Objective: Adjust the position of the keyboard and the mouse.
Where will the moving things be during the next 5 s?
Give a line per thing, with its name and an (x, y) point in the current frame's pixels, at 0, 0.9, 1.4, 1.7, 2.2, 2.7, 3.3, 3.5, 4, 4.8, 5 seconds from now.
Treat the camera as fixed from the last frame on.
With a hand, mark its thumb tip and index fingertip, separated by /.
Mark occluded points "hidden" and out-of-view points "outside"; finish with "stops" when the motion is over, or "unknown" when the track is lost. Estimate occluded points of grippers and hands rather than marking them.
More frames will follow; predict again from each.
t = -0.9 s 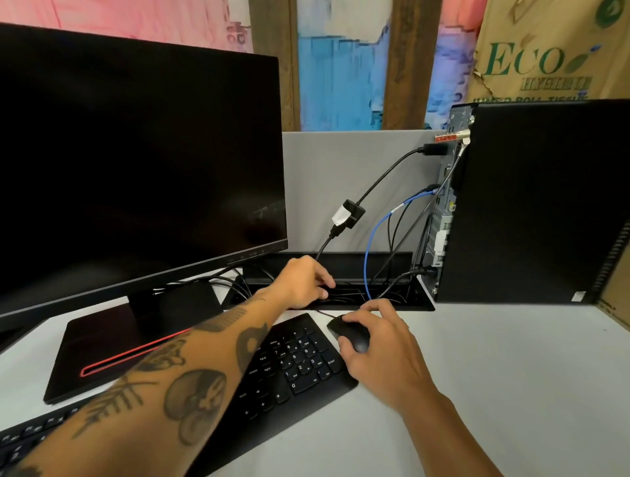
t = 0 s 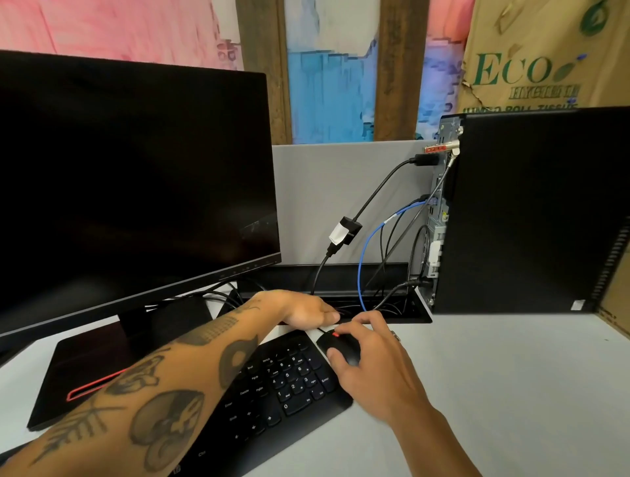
black video cable with white-labeled adapter: (343, 233) (384, 247) (375, 237) (375, 237) (375, 237) (375, 237) (375, 237) (375, 237) (361, 229) stops
left hand: (340, 314)/(338, 318) (389, 296)/(388, 303) (348, 292)/(340, 297) (344, 305)/(338, 318) (375, 312)/(350, 295) (362, 310)/(356, 304) (363, 312)/(385, 311) (360, 312)/(376, 324) (356, 293)/(375, 287) (390, 303)/(380, 303) (381, 307)/(379, 301)
right hand: (330, 348)/(334, 325) (333, 344)/(340, 322) (350, 328)/(356, 317) (381, 314)/(378, 307) (387, 314)/(383, 314) (383, 308)/(390, 314) (387, 312)/(397, 312) (390, 313)/(397, 303) (384, 302)/(387, 323) (389, 309)/(397, 303) (382, 312)/(382, 310)

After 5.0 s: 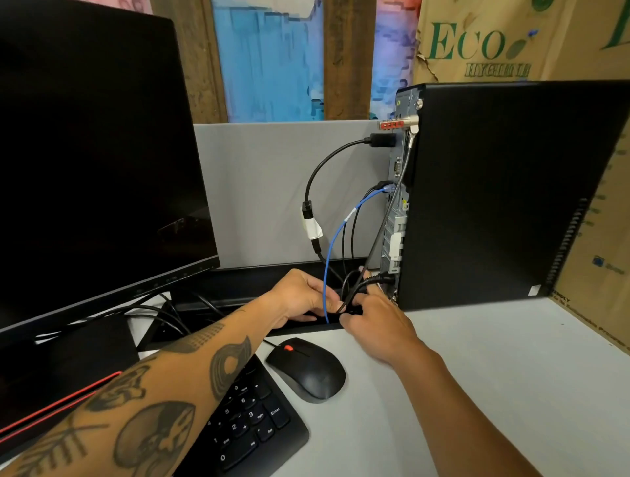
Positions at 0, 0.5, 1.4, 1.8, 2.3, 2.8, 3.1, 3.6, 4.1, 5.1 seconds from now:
black keyboard: (231, 428) (231, 428) (231, 428) (231, 428) (231, 428) (231, 428) (231, 428) outside outside outside
black mouse with red wheel: (307, 368) (307, 368) (307, 368) (307, 368) (307, 368) (307, 368) (307, 368) (319, 366) (304, 371) (297, 424)
left hand: (341, 308)/(339, 301) (333, 303)/(335, 300) (291, 314)/(281, 333) (297, 312)/(288, 336) (217, 296)/(216, 303) (213, 330)/(205, 340) (210, 320)/(211, 332) outside/(234, 362) outside/(199, 346) outside/(191, 414)
right hand: (342, 314)/(342, 311) (351, 316)/(352, 311) (338, 317)/(355, 342) (341, 316)/(352, 321) (261, 325)/(262, 333) (223, 330)/(230, 332) (254, 358)/(256, 336) (294, 364)/(292, 348) (282, 373)/(285, 357) outside

